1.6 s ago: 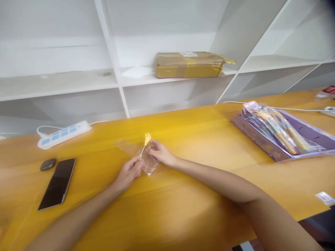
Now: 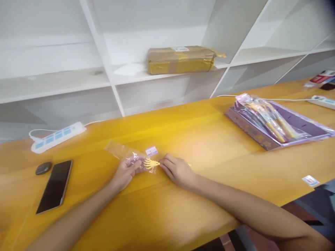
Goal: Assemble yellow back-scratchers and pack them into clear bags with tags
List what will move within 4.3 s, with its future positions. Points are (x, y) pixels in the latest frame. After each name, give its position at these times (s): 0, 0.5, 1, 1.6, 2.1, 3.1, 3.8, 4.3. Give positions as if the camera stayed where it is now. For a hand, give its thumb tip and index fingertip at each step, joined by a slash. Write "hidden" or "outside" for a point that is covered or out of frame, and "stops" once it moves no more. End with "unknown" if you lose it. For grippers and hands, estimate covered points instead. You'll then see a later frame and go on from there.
yellow back-scratcher: (159, 164) (159, 164) (154, 169) (148, 162) (147, 166) (136, 161) (134, 155) (136, 161)
clear plastic bag: (130, 155) (124, 154) (132, 158) (124, 151) (121, 148) (131, 157) (130, 154) (128, 153)
left hand: (141, 161)/(143, 159) (139, 158)/(140, 160) (143, 166)/(146, 165) (136, 155)/(140, 157) (137, 156)/(143, 159) (152, 176)/(156, 181) (145, 166)/(150, 173) (152, 176)/(151, 183)
right hand: (162, 166)/(160, 164) (163, 165)/(165, 162) (161, 176)/(164, 175) (170, 180)/(172, 184) (171, 186)/(173, 184) (160, 186)/(163, 176) (163, 179)/(162, 178) (160, 178)/(160, 176)

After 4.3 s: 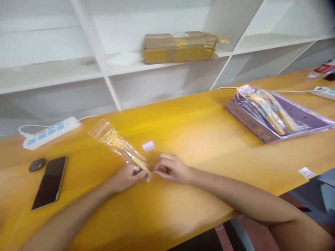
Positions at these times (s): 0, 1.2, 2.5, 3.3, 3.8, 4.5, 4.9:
yellow back-scratcher: (132, 156) (134, 159) (134, 161) (143, 156) (153, 174) (156, 207) (160, 203)
clear plastic bag: (122, 149) (124, 149) (123, 151) (137, 147) (150, 164) (153, 200) (159, 201)
left hand: (147, 171)/(147, 178) (151, 179)/(150, 179) (152, 180)/(148, 186) (150, 178)/(145, 190) (155, 200)/(151, 202) (139, 157)/(136, 154) (140, 159)/(138, 156)
right hand: (156, 173)/(156, 170) (152, 173)/(154, 172) (151, 181)/(157, 177) (154, 177)/(155, 184) (152, 175)/(154, 177) (157, 155)/(150, 148) (157, 153)/(156, 154)

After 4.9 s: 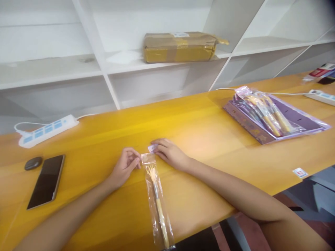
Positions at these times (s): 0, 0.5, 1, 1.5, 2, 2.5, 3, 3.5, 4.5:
small purple paper tag: (152, 148) (158, 148) (150, 164) (146, 164) (152, 151) (154, 149) (152, 152) (150, 155) (151, 163)
left hand: (138, 158)/(137, 156) (145, 166)/(150, 161) (142, 164)/(146, 158) (137, 158)/(135, 155) (139, 161)/(146, 155) (135, 160)/(147, 153) (134, 160)/(147, 152) (134, 161)/(147, 151) (135, 163)/(149, 152)
right hand: (156, 153)/(155, 153) (158, 149)/(159, 148) (158, 163)/(151, 162) (155, 166)/(150, 163) (156, 155)/(154, 151) (160, 149)/(161, 150) (158, 153)/(158, 152) (159, 154)/(154, 151) (159, 161)/(151, 160)

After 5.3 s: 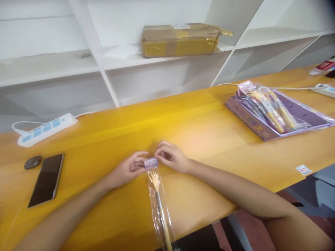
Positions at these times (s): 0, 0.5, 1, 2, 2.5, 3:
left hand: (145, 169)/(149, 155) (148, 179)/(151, 165) (147, 168)/(149, 167) (149, 171)/(148, 169) stops
right hand: (157, 157)/(156, 156) (157, 168)/(153, 166) (156, 171)/(153, 169) (150, 170)/(149, 165) (152, 170)/(149, 164) (154, 170)/(149, 165)

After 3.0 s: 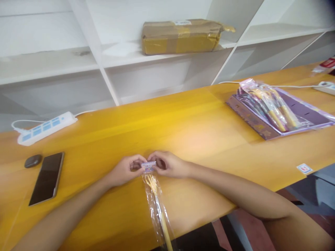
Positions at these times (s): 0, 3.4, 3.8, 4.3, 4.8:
bunch of bagged back-scratchers: (270, 106) (255, 96) (275, 86) hidden hidden
left hand: (147, 170)/(147, 166) (139, 162)/(141, 164) (137, 170)/(143, 169) (137, 169)/(142, 168) (140, 163)/(145, 161)
right hand: (153, 169)/(148, 163) (260, 115)/(273, 106) (261, 113)/(289, 105) unknown

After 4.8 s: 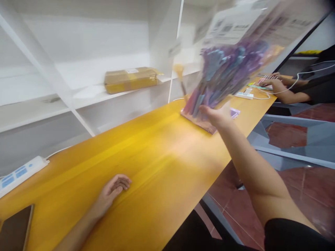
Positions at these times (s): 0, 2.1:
left hand: (122, 185)/(128, 181) (51, 175)/(8, 180)

